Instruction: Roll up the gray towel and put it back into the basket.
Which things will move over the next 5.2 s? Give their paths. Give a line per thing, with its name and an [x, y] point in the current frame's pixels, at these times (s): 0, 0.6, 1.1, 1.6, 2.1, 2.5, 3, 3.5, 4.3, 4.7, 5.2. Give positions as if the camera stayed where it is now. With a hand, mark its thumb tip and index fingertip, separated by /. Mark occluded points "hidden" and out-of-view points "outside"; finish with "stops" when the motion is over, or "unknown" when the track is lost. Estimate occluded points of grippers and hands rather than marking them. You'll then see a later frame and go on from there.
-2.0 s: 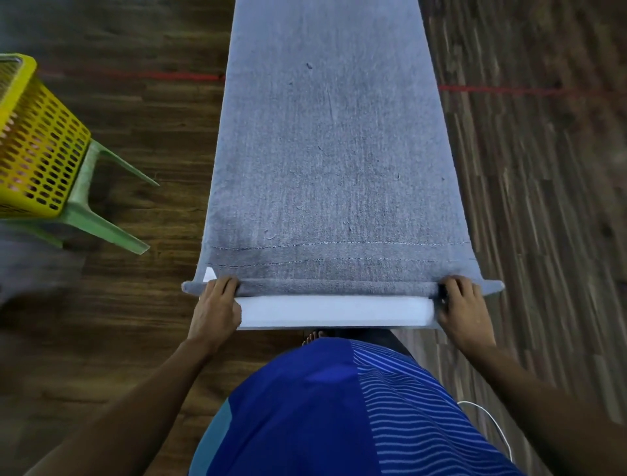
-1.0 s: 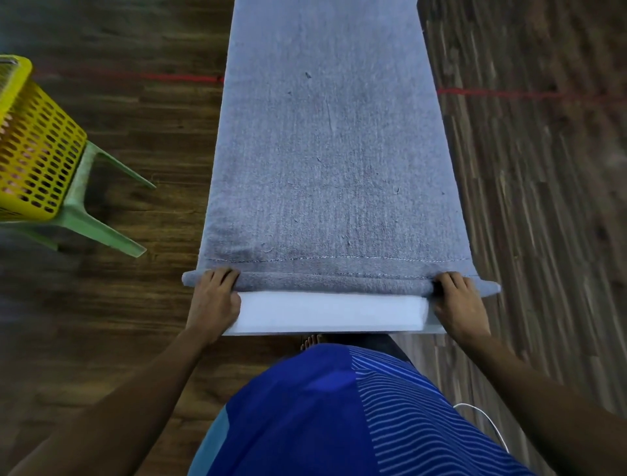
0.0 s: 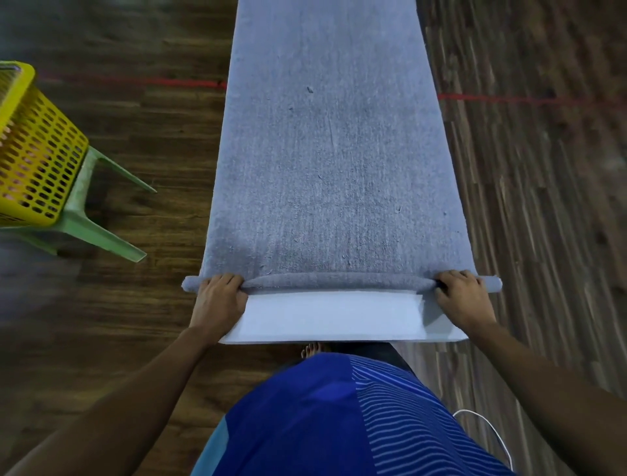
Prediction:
gray towel: [333, 162] [333, 163] [334, 155] [335, 156] [334, 154] [334, 152] [333, 157] [334, 156] [334, 163] [334, 171] [333, 181]
left hand: [238, 291]/[239, 293] [240, 297]/[242, 281] [238, 276]/[239, 269] [240, 277]/[242, 283] [237, 289]/[242, 270] [234, 271]/[236, 266] [241, 265]/[240, 273] [238, 281]/[244, 263] [239, 269]/[242, 266] [240, 268]/[241, 264] [238, 264]/[236, 266]
right hand: [442, 288]/[438, 282] [441, 307]/[438, 290] [443, 278]/[442, 269] [436, 278]/[434, 274] [433, 294]/[429, 272] [440, 271]/[439, 266] [427, 270]/[424, 265] [432, 282]/[426, 262] [426, 272]/[425, 262] [433, 277]/[430, 264] [424, 265]/[427, 259]

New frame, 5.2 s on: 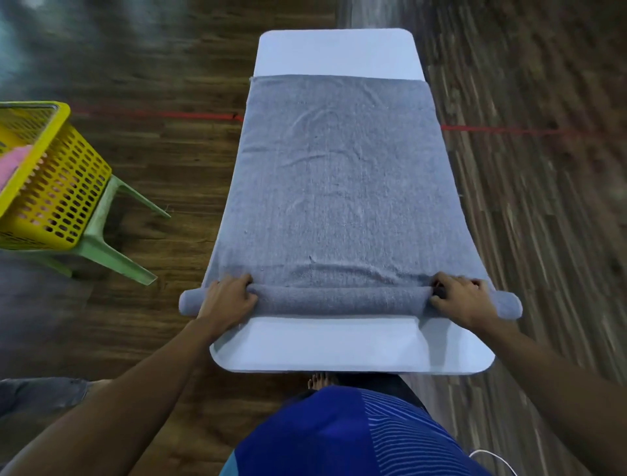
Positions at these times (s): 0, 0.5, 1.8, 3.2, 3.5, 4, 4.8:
gray towel: [343, 211] [346, 206] [345, 217] [347, 245] [350, 240] [349, 247] [350, 257]
left hand: [250, 291]/[248, 292] [252, 302]/[253, 286] [258, 304]/[259, 278] [257, 290]/[258, 278] [256, 304]/[262, 278] [263, 284]/[262, 274] [269, 284]/[265, 272]
right hand: [434, 295]/[437, 289] [437, 307]/[433, 286] [412, 307]/[421, 285] [427, 292]/[432, 285] [405, 320]/[418, 294] [428, 284]/[433, 265] [417, 276]/[425, 276]

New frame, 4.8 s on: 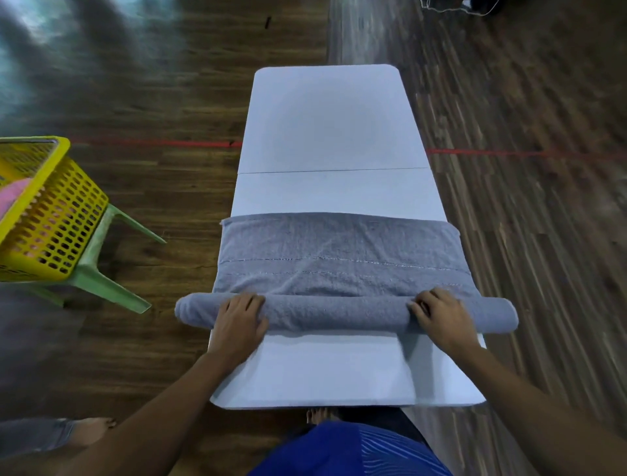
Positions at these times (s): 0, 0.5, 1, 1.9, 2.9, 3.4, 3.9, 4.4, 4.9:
gray towel: [345, 287] [343, 299] [342, 290] [338, 289] [344, 283] [337, 287] [317, 295] [145, 321] outside
left hand: [264, 317]/[259, 304] [262, 308]/[255, 307] [262, 312]/[261, 302] [259, 276]/[252, 268] [334, 289]/[311, 286] [300, 322]/[302, 317] [256, 348]/[239, 332] [71, 377]/[72, 371] outside
right hand: [412, 305]/[420, 305] [414, 315]/[416, 301] [416, 313]/[412, 298] [405, 283]/[411, 267] [360, 271]/[382, 267] [316, 297]/[367, 263] [312, 298]/[325, 267] [120, 328]/[143, 287] outside

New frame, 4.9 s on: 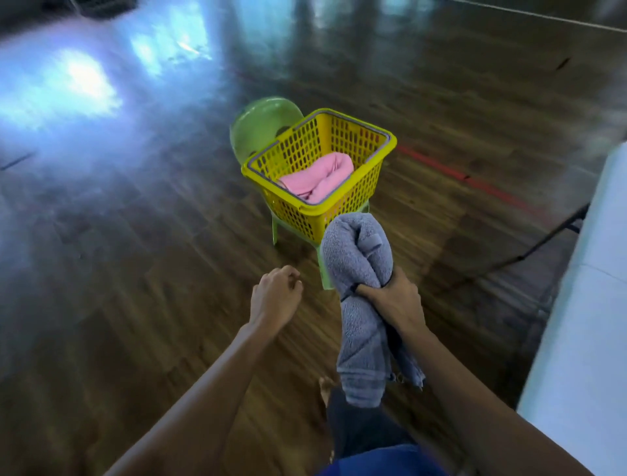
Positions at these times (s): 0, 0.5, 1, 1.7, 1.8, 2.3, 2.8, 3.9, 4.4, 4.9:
gray towel: [364, 294] [316, 181] [310, 156] [318, 172] [317, 172] [318, 169] [343, 127] [339, 165] [341, 155] [341, 155]
left hand: [297, 281]/[299, 275] [268, 174]/[270, 174] [273, 143]/[277, 142] [279, 148]/[288, 139] [280, 149]/[288, 139] [282, 150]/[289, 142] [282, 145]/[291, 129] [285, 146]/[291, 133] [288, 144]/[295, 134] [302, 170]/[304, 166]
right hand: [354, 284]/[377, 271] [307, 166]/[331, 171] [307, 141]/[329, 150] [311, 163]/[340, 172] [309, 162]/[339, 171] [314, 160]/[336, 167] [338, 126]/[355, 111] [339, 166]/[342, 157] [330, 150]/[345, 163] [315, 165]/[340, 175]

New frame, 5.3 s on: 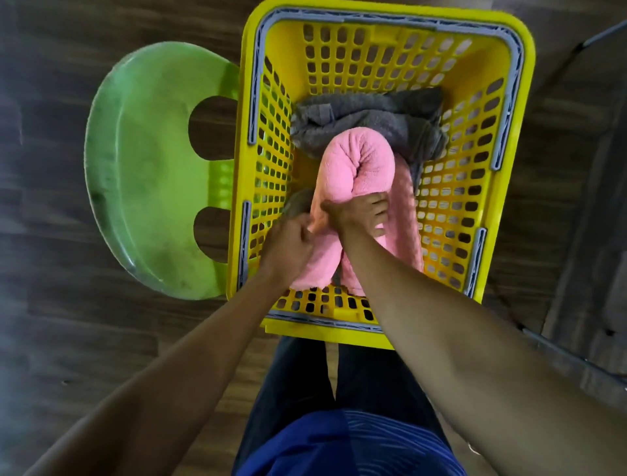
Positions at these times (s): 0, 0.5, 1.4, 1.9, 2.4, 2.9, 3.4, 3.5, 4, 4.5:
pink rolled towel: [351, 201] [360, 151] [345, 188] stops
pink rolled towel: [404, 216] [404, 216] [348, 209] [353, 212] [345, 212] [363, 226] [422, 231] [414, 171] [369, 117] [369, 126]
gray rolled towel: hidden hidden [350, 237] [350, 237] [350, 237] [350, 237] [350, 237] [350, 237] [350, 237] [364, 233]
left hand: [308, 229]/[316, 215] [263, 196]/[235, 156] [258, 199]/[233, 158] stops
right hand: [319, 199]/[386, 197] [345, 142]/[388, 108] [373, 175]/[400, 156] [376, 212]/[412, 198] [313, 212]/[373, 200] [352, 212]/[394, 187] [403, 237]/[410, 160] [402, 192]/[399, 107] [377, 136]/[364, 91] [333, 249]/[375, 250]

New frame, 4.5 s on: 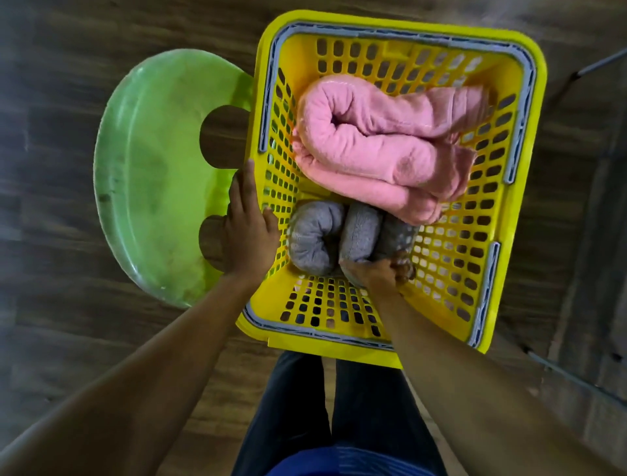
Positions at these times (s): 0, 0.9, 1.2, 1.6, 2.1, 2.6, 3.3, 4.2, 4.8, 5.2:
pink rolled towel: [387, 135] [387, 135] [387, 135] [387, 135] [387, 135] [387, 135] [387, 135] [382, 137] [380, 132] [374, 143]
gray rolled towel: [375, 243] [386, 284] [396, 348] [448, 378] [356, 245] [351, 245] [351, 244] [353, 259] stops
left hand: [268, 209]/[248, 162] [268, 220]/[246, 164] [267, 223]/[245, 161] [267, 224]/[246, 163] [264, 209]/[245, 159] stops
right hand: [340, 261]/[381, 264] [380, 237]/[405, 244] [399, 284]/[398, 292] [465, 304]/[441, 309] [321, 222]/[329, 235] [352, 278]/[356, 218] [341, 271]/[350, 230] [349, 194]/[379, 143] [370, 139]/[381, 101] [358, 199]/[374, 116]

